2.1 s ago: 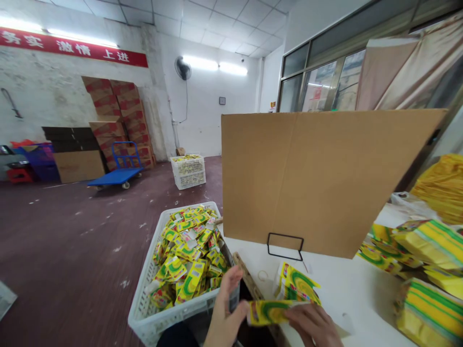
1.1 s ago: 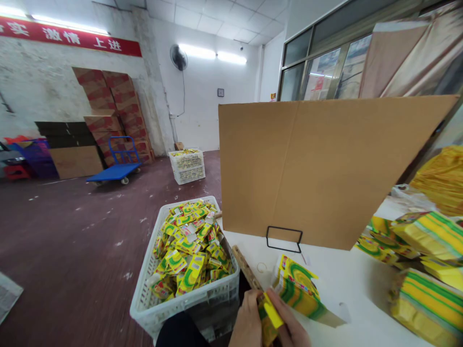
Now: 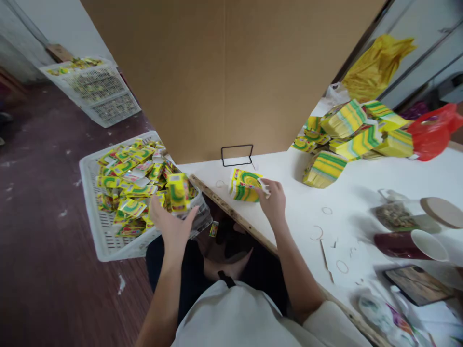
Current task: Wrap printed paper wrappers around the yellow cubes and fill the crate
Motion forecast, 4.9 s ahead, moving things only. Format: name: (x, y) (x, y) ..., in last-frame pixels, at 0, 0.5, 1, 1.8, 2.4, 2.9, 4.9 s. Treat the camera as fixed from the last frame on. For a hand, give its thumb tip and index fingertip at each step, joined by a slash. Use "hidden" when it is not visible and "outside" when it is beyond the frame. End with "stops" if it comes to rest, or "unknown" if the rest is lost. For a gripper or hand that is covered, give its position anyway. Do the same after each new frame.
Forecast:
yellow-green printed paper carton: (250, 180) (250, 180) (196, 216) (209, 212) (221, 217) (230, 224) hidden
left hand: (197, 207)/(167, 195) (218, 217)/(206, 200) (187, 208)/(206, 204) (199, 211)/(208, 207) (228, 235)/(219, 205) (233, 236)/(231, 215) (191, 209)/(207, 202)
right hand: (253, 191)/(255, 184) (256, 185)/(261, 187) (211, 230)/(216, 231) (214, 225)/(218, 215) (225, 221)/(214, 219) (226, 217)/(220, 204) (213, 231)/(218, 228)

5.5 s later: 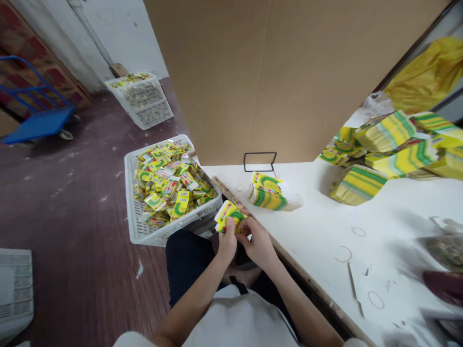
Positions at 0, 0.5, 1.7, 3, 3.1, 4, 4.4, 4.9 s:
yellow-green printed paper carton: (231, 218) (242, 218) (251, 229) (183, 205) (182, 207) hidden hidden hidden
yellow-green printed paper carton: hidden hidden hidden (269, 183) (271, 185) (230, 216) (235, 219) (246, 217)
left hand: (230, 213)/(238, 212) (237, 211)/(235, 207) (256, 240)/(254, 214) (188, 203)/(194, 199) (193, 204)/(200, 202) (222, 208)/(233, 205) (230, 207)/(241, 209) (247, 214)/(256, 208)
right hand: (239, 235)/(240, 232) (242, 224)/(247, 220) (255, 216)/(244, 208) (272, 195)/(274, 192) (276, 191)/(280, 190) (240, 229)/(245, 228) (244, 234)/(250, 234) (252, 231)/(258, 229)

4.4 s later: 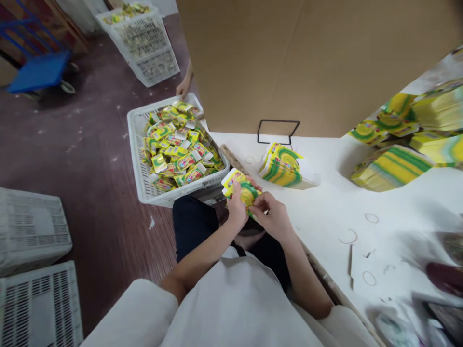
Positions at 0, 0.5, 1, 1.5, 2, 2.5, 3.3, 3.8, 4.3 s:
yellow-green printed paper carton: (243, 191) (256, 190) (257, 192) (257, 192) (260, 201) (252, 195) (213, 180) (162, 184) (162, 184)
yellow-green printed paper carton: hidden hidden hidden hidden hidden hidden (285, 157) (290, 157) (235, 184)
left hand: (239, 178)/(249, 182) (257, 188)/(266, 183) unknown
right hand: (250, 207)/(255, 207) (258, 205)/(265, 204) (258, 201)/(262, 196) (266, 200)/(255, 198) (259, 194)/(255, 179) (257, 202)/(251, 190) (273, 178)/(282, 164) (292, 167)/(303, 168) (243, 204)/(245, 205)

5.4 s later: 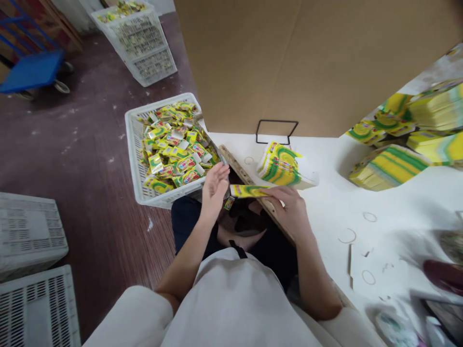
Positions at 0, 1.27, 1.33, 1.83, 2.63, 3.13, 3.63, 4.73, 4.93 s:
yellow-green printed paper carton: hidden hidden hidden hidden (283, 157) (286, 158) (290, 157) (238, 186) (236, 189)
left hand: (233, 184)/(229, 167) (248, 208)/(247, 189) (248, 209)/(249, 190) (256, 213)/(251, 192) (217, 186)/(211, 184) (230, 189)/(227, 188) (241, 189)/(242, 187) (240, 183)/(247, 177) (238, 185)/(245, 183)
right hand: (263, 196)/(256, 194) (254, 203)/(247, 192) (254, 204)/(247, 197) (257, 196)/(261, 178) (304, 165)/(304, 160) (286, 162)/(296, 164) (289, 169)/(296, 163) (249, 201)/(252, 197) (240, 206)/(246, 200)

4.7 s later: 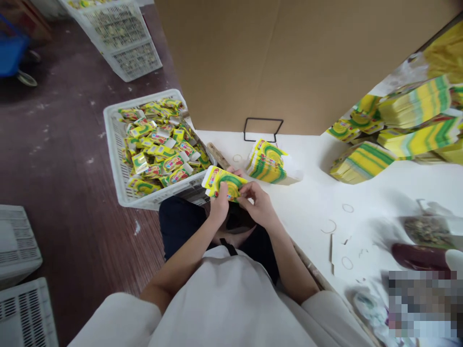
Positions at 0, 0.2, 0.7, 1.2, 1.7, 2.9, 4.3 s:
yellow-green printed paper carton: (226, 184) (224, 187) (233, 188) (241, 193) (241, 198) hidden hidden
yellow-green printed paper carton: hidden hidden hidden hidden hidden (275, 156) (227, 185)
left hand: (228, 180)/(236, 175) (225, 183)/(233, 181) (228, 183)/(230, 184) (247, 211)/(241, 186) (243, 209)/(243, 187) (158, 173)/(166, 170) (218, 179)/(228, 177)
right hand: (237, 199)/(241, 195) (229, 204)/(234, 197) (242, 192)/(241, 192) (248, 192)/(258, 172) (240, 198)/(238, 177) (280, 162)/(285, 161) (229, 197)/(237, 190)

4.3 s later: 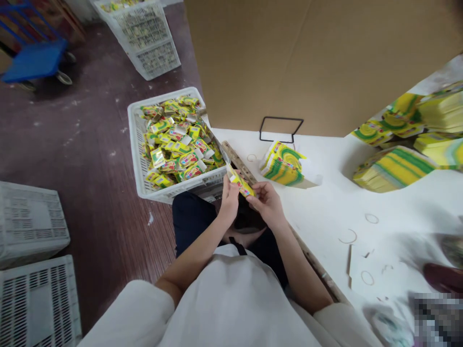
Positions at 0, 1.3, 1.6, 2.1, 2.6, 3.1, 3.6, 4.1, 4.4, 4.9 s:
yellow-green printed paper carton: (242, 184) (258, 198) (251, 196) (253, 195) (252, 193) (254, 195) (254, 193) (253, 194) (254, 191) hidden
left hand: (233, 177)/(242, 176) (259, 210)/(260, 186) (260, 206)/(254, 180) (251, 207)/(254, 187) (253, 205)/(255, 185) (254, 207)/(256, 178) (252, 204)/(254, 177) (253, 206)/(254, 175) (251, 202)/(254, 174) (176, 163)/(178, 160)
right hand: (244, 196)/(251, 189) (264, 186)/(255, 174) (256, 200)/(243, 187) (249, 205)/(245, 196) (255, 197)/(246, 188) (255, 199)/(249, 194) (255, 199)/(251, 184) (253, 204)/(249, 198) (252, 200)/(254, 176) (290, 169)/(298, 160)

